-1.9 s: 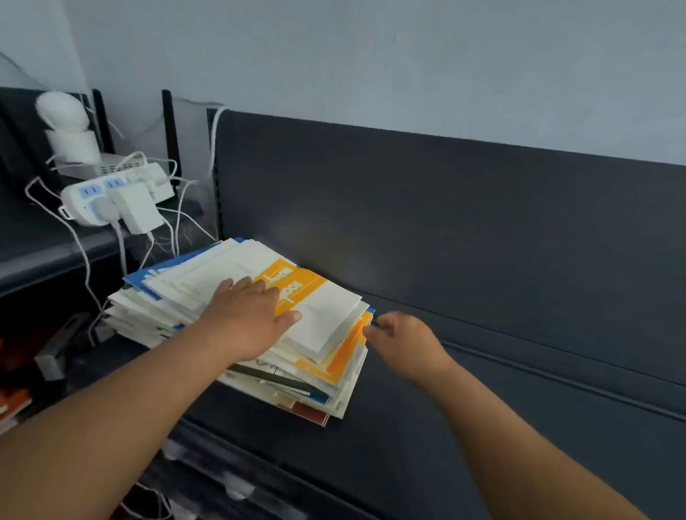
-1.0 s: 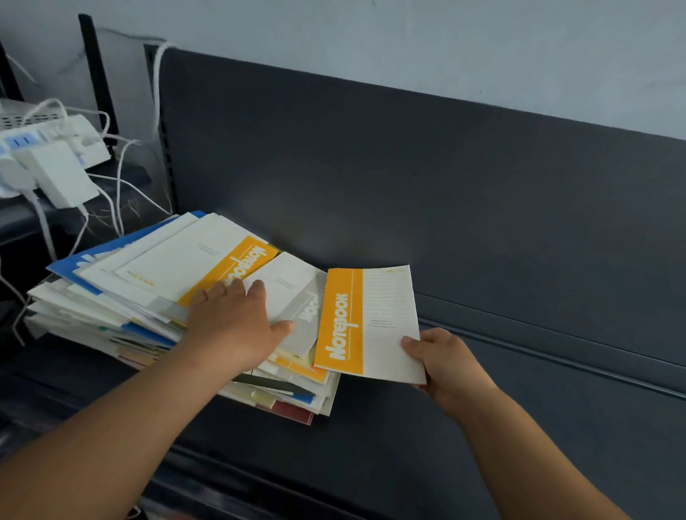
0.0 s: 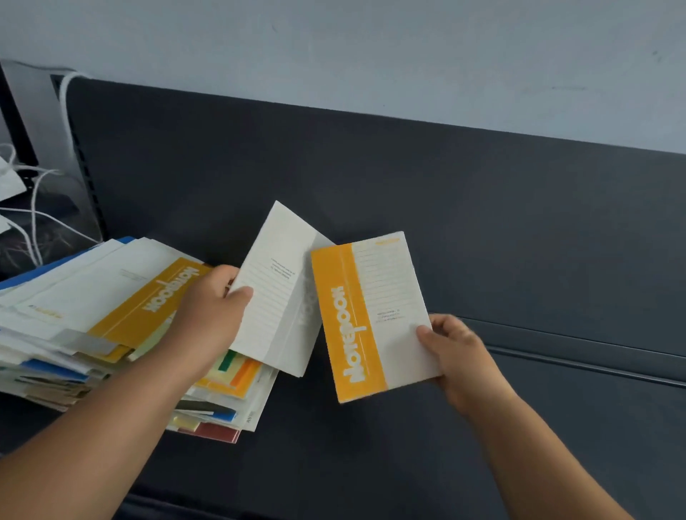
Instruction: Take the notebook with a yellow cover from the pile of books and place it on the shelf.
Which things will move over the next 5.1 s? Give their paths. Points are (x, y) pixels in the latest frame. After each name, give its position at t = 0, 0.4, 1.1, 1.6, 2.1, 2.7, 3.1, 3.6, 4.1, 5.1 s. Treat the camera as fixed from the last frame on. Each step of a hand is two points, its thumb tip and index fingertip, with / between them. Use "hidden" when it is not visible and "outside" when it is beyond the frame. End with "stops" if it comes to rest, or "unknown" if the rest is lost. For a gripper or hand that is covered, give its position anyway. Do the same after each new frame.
yellow and white notebook: (374, 316) (389, 361) (416, 365) (396, 403) (363, 409) stops
gray and white notebook: (279, 289) (363, 299) hidden hidden hidden hidden hidden hidden hidden hidden
small green Gambit notebook: (220, 365) (220, 365) (220, 365) (220, 365) (220, 365) (210, 333) (232, 339) (297, 346) (509, 406) (526, 416)
small orange Gambit notebook: hidden hidden (253, 356) (253, 356) hidden hidden hidden hidden hidden (453, 390)
yellow and white notebook: (238, 384) (238, 384) (238, 384) (238, 384) (238, 384) (222, 371) (204, 311) (278, 401) (481, 471) (426, 371)
left hand: (247, 281)/(257, 277) (336, 303)/(344, 312) (373, 353)/(374, 352) (358, 378)/(339, 344) (188, 325)/(170, 290) (194, 352)/(191, 315) (220, 364)/(217, 321) (274, 337)/(281, 287) (457, 366)/(452, 368) (382, 351)/(394, 351)
right hand: (417, 331)/(412, 329) (424, 297)/(411, 304) (435, 358)/(439, 346) (406, 378)/(412, 342) (247, 349)/(265, 316) (244, 345)/(274, 341) (270, 361)/(274, 361) (346, 352)/(346, 340) (513, 334)/(509, 310) (494, 400)/(491, 388)

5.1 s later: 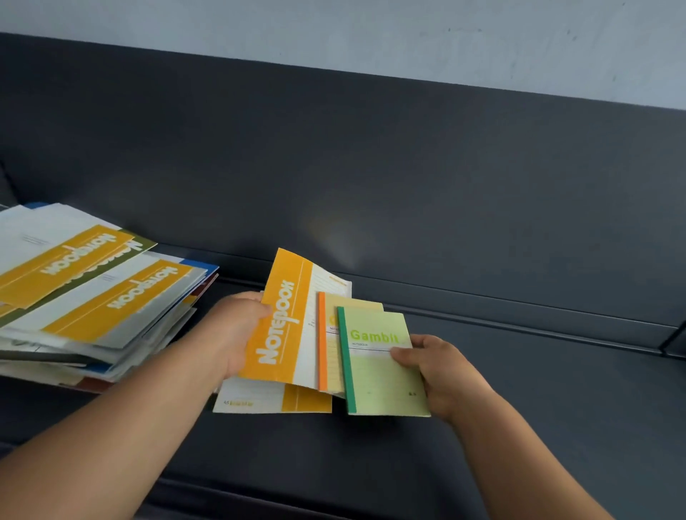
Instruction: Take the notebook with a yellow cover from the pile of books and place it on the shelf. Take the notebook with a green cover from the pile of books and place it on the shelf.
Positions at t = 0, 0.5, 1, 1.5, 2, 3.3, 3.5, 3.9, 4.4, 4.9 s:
small green Gambit notebook: (383, 362) (441, 366) (416, 366) (416, 366) (416, 366) (440, 363) (435, 365) (446, 365) stops
small orange Gambit notebook: (334, 343) (393, 354) (405, 321) (405, 321) (405, 321) hidden hidden hidden hidden hidden
yellow and white notebook: (292, 322) (285, 317) (303, 355) (308, 309) (283, 352) (287, 349) stops
yellow and white notebook: (48, 255) (48, 255) (48, 255) (48, 255) (48, 255) (48, 255) (48, 255) (48, 255) (48, 255) (68, 255)
left hand: (269, 308)/(283, 307) (266, 274)/(280, 284) (306, 308)/(319, 318) (274, 289)/(261, 287) (283, 359)/(258, 318) (423, 393)/(418, 353) (426, 400)/(419, 346) (322, 349)/(309, 299) (84, 321)/(82, 290) (15, 272)/(15, 243)
right hand: (387, 355)/(389, 344) (458, 360)/(459, 349) (391, 288)/(402, 261) (361, 313)/(357, 312) (320, 369)/(332, 355) (450, 408)/(459, 358) (445, 406)/(456, 356) (345, 356)/(351, 319) (148, 309)/(162, 317) (109, 295)/(163, 280)

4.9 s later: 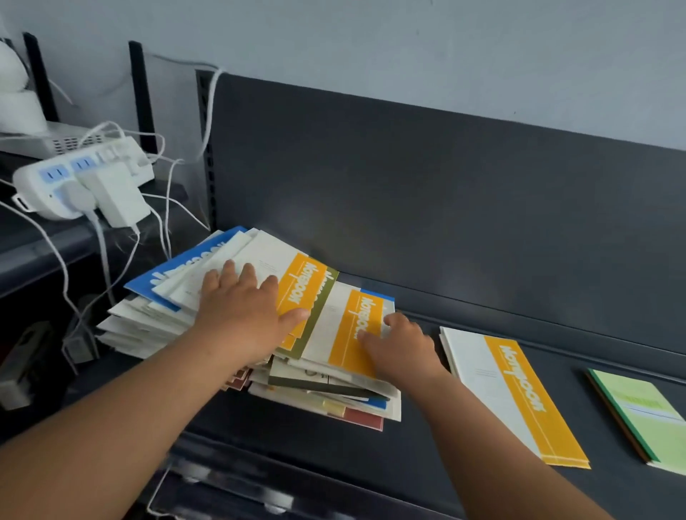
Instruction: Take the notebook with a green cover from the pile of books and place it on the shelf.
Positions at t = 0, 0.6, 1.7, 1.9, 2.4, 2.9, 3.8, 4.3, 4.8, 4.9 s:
yellow and white notebook: (345, 328) (362, 345) (395, 351) (405, 343) (497, 344) (524, 386) (534, 382) stops
gray and white notebook: hidden hidden (389, 419) (390, 411) (487, 439) (510, 460) (486, 453) stops
yellow and white notebook: (273, 279) (298, 292) hidden hidden hidden hidden hidden hidden hidden hidden
olive green and white notebook: (316, 306) (316, 306) (316, 306) (316, 306) (316, 306) (316, 306) (316, 306) (286, 303) (368, 339) (365, 340)
large gray and white notebook: hidden hidden hidden hidden hidden hidden hidden (236, 285) (236, 285) (278, 290)
left hand: (307, 305)/(276, 272) (344, 336)/(307, 306) (387, 322)/(365, 297) (373, 307)/(361, 282) (445, 342)/(450, 340) (480, 382)/(461, 359) (403, 360)/(361, 329) (378, 343)/(337, 322) (367, 327)/(334, 310) (344, 314)/(303, 291)
right hand: (360, 328)/(384, 314) (387, 330)/(402, 336) (406, 356)/(418, 354) (424, 352)/(428, 345) (526, 354)/(521, 346) (555, 387)/(555, 360) (415, 344)/(407, 344) (401, 337)/(395, 345) (403, 345)/(410, 353) (404, 353)/(407, 354)

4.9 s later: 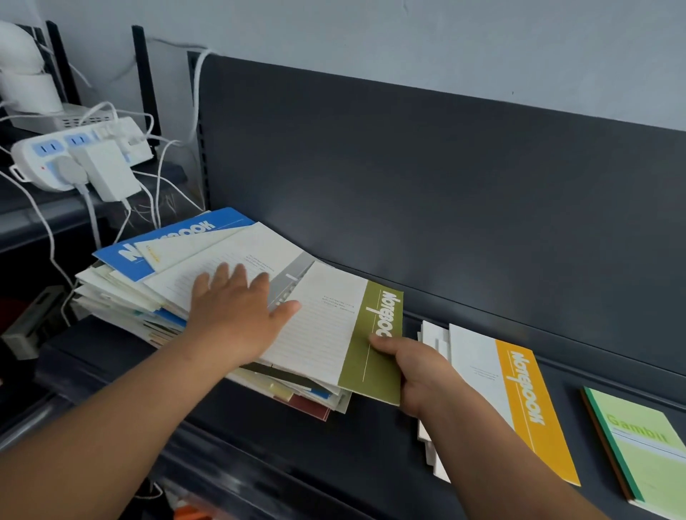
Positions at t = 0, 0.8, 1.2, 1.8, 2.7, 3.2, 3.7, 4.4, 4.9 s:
olive green and white notebook: (338, 330) (360, 338) (387, 345) (360, 355) (513, 357) outside (652, 420) (589, 403) (622, 427)
large gray and white notebook: (230, 268) (326, 283) (362, 309) (423, 308) (535, 306) outside (666, 357) (572, 329) (577, 346)
yellow and white notebook: hidden hidden hidden hidden hidden hidden hidden (489, 341) (478, 354)
yellow and white notebook: (177, 249) (177, 249) (276, 286) (303, 306) (465, 307) (540, 366) (566, 483) hidden hidden
left hand: (297, 298)/(267, 273) (322, 314)/(309, 293) (320, 298)/(309, 265) (304, 303)/(286, 289) (460, 332)/(475, 330) (510, 339)/(515, 341) (618, 370)/(626, 423) (508, 370)/(522, 368) (471, 364)/(484, 365)
right hand: (360, 345)/(367, 347) (388, 357)/(387, 342) (442, 371)/(440, 350) (404, 381)/(402, 370) (601, 420)/(589, 374) outside outside (667, 472)/(647, 424) outside/(677, 446)

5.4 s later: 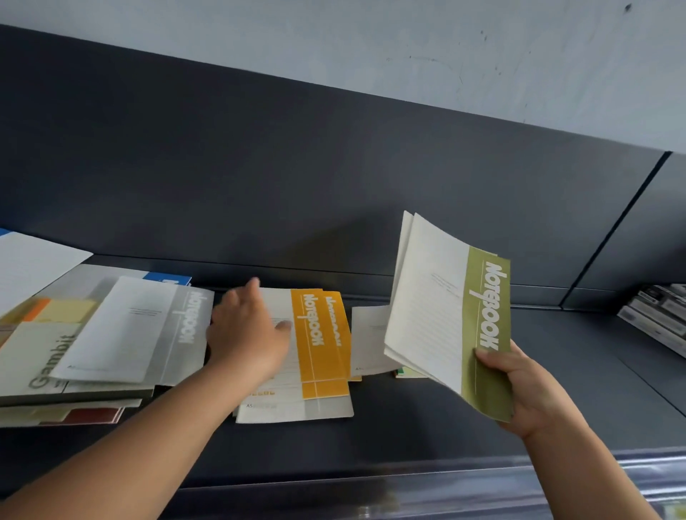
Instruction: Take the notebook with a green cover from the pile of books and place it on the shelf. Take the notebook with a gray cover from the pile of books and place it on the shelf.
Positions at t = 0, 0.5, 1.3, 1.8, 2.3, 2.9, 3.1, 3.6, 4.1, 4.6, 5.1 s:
olive green and white notebook: (450, 316) (439, 325) (474, 329) (566, 349) (539, 361) (486, 318) stops
large gray and white notebook: (401, 252) (383, 275) (412, 297) (490, 358) (485, 360) (489, 334) stops
yellow and white notebook: (295, 343) (309, 369) (309, 369) hidden hidden hidden hidden hidden hidden hidden hidden
gray and white notebook: (371, 340) (356, 285) (291, 331) (291, 331) (291, 331) (291, 331) (291, 331) (291, 331) (291, 331) (291, 331) hidden
gray and white notebook: (137, 330) (137, 330) (137, 330) (137, 330) (137, 330) (137, 330) (137, 330) (137, 330) (137, 330) (230, 308) (275, 323)
small gray Gambit notebook: (32, 362) (32, 362) (32, 362) (32, 362) (32, 362) (32, 362) (32, 362) (32, 362) (32, 362) (32, 362) (123, 359)
left hand: (287, 319)/(256, 283) (337, 321)/(341, 300) (447, 332)/(453, 334) (493, 343)/(502, 345) (538, 364)/(500, 341) (424, 361)/(391, 317) (314, 394)/(275, 342) (49, 451)/outside (100, 370)/(69, 322) (143, 355)/(105, 314) (122, 376)/(111, 313)
right hand: (469, 352)/(463, 325) (477, 356)/(463, 331) (526, 349)/(502, 328) (613, 366)/(606, 350) (583, 367)/(580, 327) (466, 358)/(457, 320) (383, 383)/(378, 339) (199, 399)/(219, 351) (187, 337)/(217, 319) (270, 316)/(254, 301) (237, 318)/(248, 292)

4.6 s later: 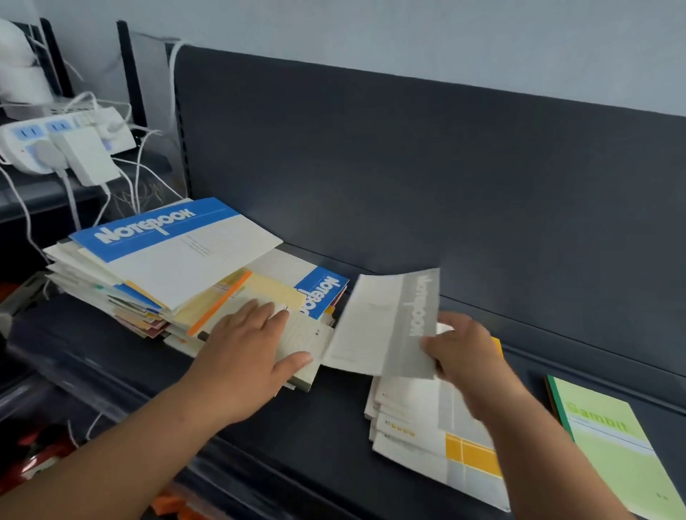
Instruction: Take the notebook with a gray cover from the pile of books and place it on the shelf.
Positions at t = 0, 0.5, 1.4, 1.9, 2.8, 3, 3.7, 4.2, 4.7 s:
gray and white notebook: (386, 324) (433, 357) stops
small gray Gambit notebook: (289, 341) (291, 341) (309, 339) (297, 330) (311, 339) (336, 328) (513, 397) (622, 449) (626, 450)
small orange Gambit notebook: (252, 297) (252, 297) (249, 310) (267, 369) (282, 382) (289, 322) (496, 321) (575, 389) (574, 389)
small orange Gambit notebook: hidden hidden (201, 270) (201, 270) (231, 302) hidden hidden hidden hidden
left hand: (310, 345)/(288, 297) (291, 358)/(292, 297) (263, 354)/(270, 290) (258, 359)/(248, 277) (275, 374)/(269, 281) (311, 366)/(296, 283) (489, 381)/(481, 351) (602, 441)/(551, 385) (595, 434)/(580, 403)
right hand: (426, 346)/(413, 325) (395, 338)/(408, 313) (333, 354)/(337, 356) (304, 350)/(306, 353) (314, 360)/(319, 342) (345, 357)/(344, 331) (546, 448)/(534, 398) (665, 492)/(648, 470) (668, 476)/(663, 471)

